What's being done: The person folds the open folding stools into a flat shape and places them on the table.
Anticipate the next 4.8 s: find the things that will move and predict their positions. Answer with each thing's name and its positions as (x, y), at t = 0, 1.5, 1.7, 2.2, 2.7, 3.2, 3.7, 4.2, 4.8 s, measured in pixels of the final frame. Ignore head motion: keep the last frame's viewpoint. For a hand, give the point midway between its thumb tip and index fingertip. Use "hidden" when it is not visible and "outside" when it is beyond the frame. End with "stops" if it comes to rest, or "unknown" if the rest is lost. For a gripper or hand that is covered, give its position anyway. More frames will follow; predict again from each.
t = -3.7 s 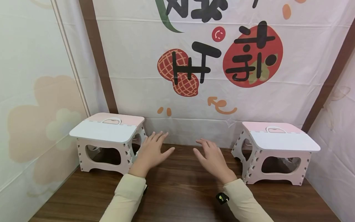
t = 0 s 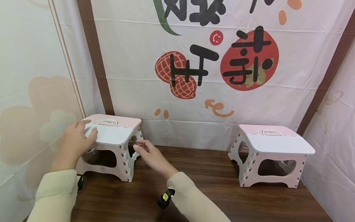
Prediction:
pink and white folding stool: (103, 139) (102, 139) (103, 139) (102, 139) (103, 139) (104, 139) (107, 139) (110, 140) (113, 140)
right hand: (129, 143) (119, 141) (118, 140) (118, 137) (118, 137) (119, 137) (122, 136) (125, 138) (128, 138)

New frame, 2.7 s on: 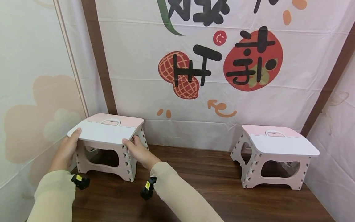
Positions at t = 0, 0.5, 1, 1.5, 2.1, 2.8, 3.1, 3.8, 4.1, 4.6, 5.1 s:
pink and white folding stool: (106, 139) (107, 139) (110, 139) (113, 140) (116, 140) (121, 140) (124, 141) (129, 141) (131, 141) (134, 142) (138, 142)
left hand: (70, 131) (72, 130) (75, 130) (80, 132) (82, 133) (88, 132) (93, 133) (99, 133) (102, 134) (105, 134) (110, 134)
right hand: (121, 137) (122, 137) (124, 136) (128, 137) (131, 138) (137, 138) (140, 139) (145, 139) (147, 140) (150, 139) (155, 140)

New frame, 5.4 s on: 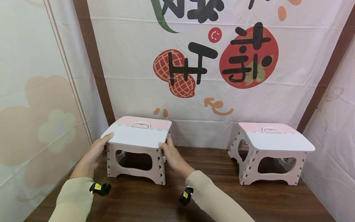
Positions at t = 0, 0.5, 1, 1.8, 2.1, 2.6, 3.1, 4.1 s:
pink and white folding stool: (136, 142) (140, 142) (143, 143) (147, 144) (149, 144) (153, 144) (156, 144) (163, 145)
left hand: (107, 134) (111, 135) (114, 136) (117, 135) (118, 134) (122, 134) (126, 134) (133, 135)
right hand: (153, 140) (157, 139) (160, 141) (164, 142) (167, 141) (171, 141) (175, 142) (182, 142)

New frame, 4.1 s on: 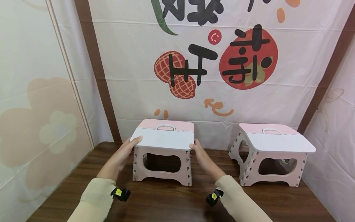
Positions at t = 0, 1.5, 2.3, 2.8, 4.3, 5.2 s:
pink and white folding stool: (163, 145) (175, 146) (180, 147) (183, 147) (188, 148) (188, 148)
left hand: (134, 135) (145, 138) (150, 139) (153, 140) (159, 141) (154, 141)
right hand: (182, 142) (196, 142) (201, 142) (204, 142) (210, 143) (209, 145)

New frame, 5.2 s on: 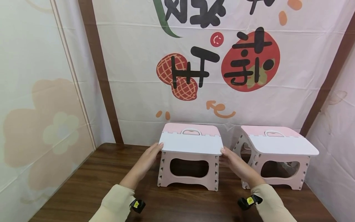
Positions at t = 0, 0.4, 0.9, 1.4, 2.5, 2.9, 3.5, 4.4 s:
left hand: (156, 142) (154, 145) (155, 150) (157, 156) (159, 166) stops
right hand: (211, 147) (212, 150) (210, 158) (209, 166) (206, 170) stops

